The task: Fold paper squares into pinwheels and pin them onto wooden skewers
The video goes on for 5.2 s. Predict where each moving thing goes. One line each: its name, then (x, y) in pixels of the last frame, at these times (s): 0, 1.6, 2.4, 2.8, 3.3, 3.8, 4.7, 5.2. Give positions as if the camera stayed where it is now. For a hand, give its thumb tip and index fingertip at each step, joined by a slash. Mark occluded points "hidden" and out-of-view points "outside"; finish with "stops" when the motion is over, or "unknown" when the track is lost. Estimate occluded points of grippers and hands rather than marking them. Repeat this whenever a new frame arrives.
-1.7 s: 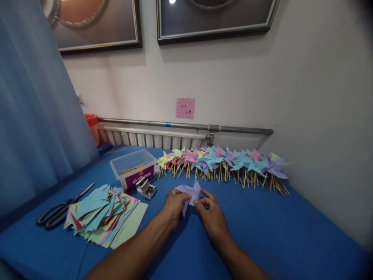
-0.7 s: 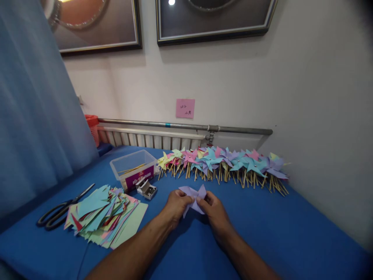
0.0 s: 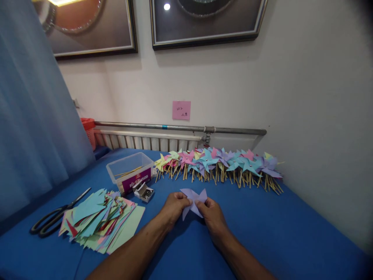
left hand: (195, 200)/(188, 202) (148, 193)/(147, 193) (150, 192)/(149, 193) (149, 193)/(149, 193) (150, 193)/(149, 193) (149, 193)/(150, 193) (164, 197)/(164, 199) (173, 202)/(172, 204)

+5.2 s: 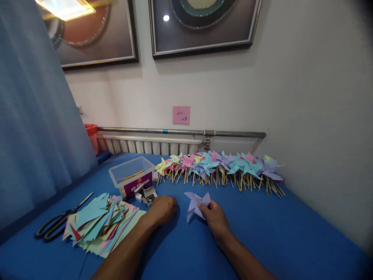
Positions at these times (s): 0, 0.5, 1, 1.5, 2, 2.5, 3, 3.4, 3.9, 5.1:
left hand: (174, 206)/(173, 208) (171, 209)/(176, 211) (174, 210)/(175, 212) (174, 205)/(176, 208) (173, 202)/(175, 203) (187, 202)/(187, 204) (192, 207)/(194, 209) (190, 206)/(193, 209) (191, 205)/(192, 209) (189, 204)/(189, 208)

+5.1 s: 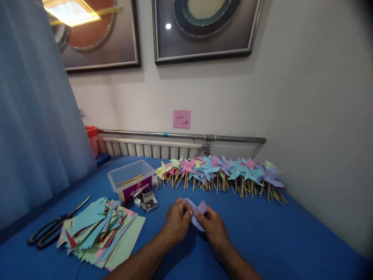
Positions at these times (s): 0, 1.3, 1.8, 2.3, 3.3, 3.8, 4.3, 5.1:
left hand: (189, 211)/(190, 215) (188, 212)/(189, 215) (184, 198)/(182, 198) (194, 214)/(194, 213) stops

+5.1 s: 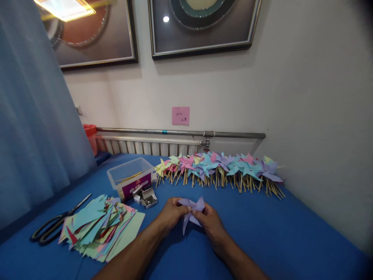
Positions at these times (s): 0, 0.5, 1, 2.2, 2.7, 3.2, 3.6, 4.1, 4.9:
wooden skewer: hidden hidden hidden hidden hidden hidden (178, 195) (184, 203) (186, 211)
left hand: (193, 208)/(193, 209) (188, 196)/(184, 207) (187, 194)/(185, 211) (138, 165)/(137, 169) unknown
right hand: (190, 208)/(188, 203) (191, 207)/(189, 204) (192, 206)/(189, 205) (190, 209)/(189, 207) (190, 209)/(189, 207) (192, 207)/(190, 207) (193, 204)/(192, 204) (194, 204)/(195, 202) (195, 204)/(197, 200)

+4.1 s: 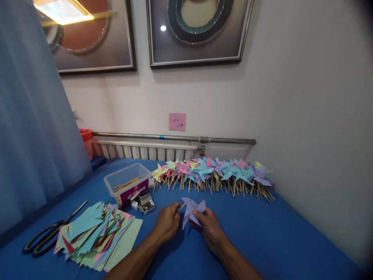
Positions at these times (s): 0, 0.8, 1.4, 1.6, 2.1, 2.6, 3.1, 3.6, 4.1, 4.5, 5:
wooden skewer: (181, 208) (184, 216) hidden hidden hidden hidden hidden hidden (185, 215) (187, 216) (187, 218)
left hand: (176, 213)/(184, 211) (183, 216)/(187, 223) (184, 219)/(184, 228) (185, 219)/(188, 226) (185, 218)/(187, 226) (185, 219)/(186, 226) (184, 217)/(186, 225) (185, 218)/(187, 225) (184, 214)/(186, 221) (184, 218)/(188, 224) (183, 219)/(186, 226)

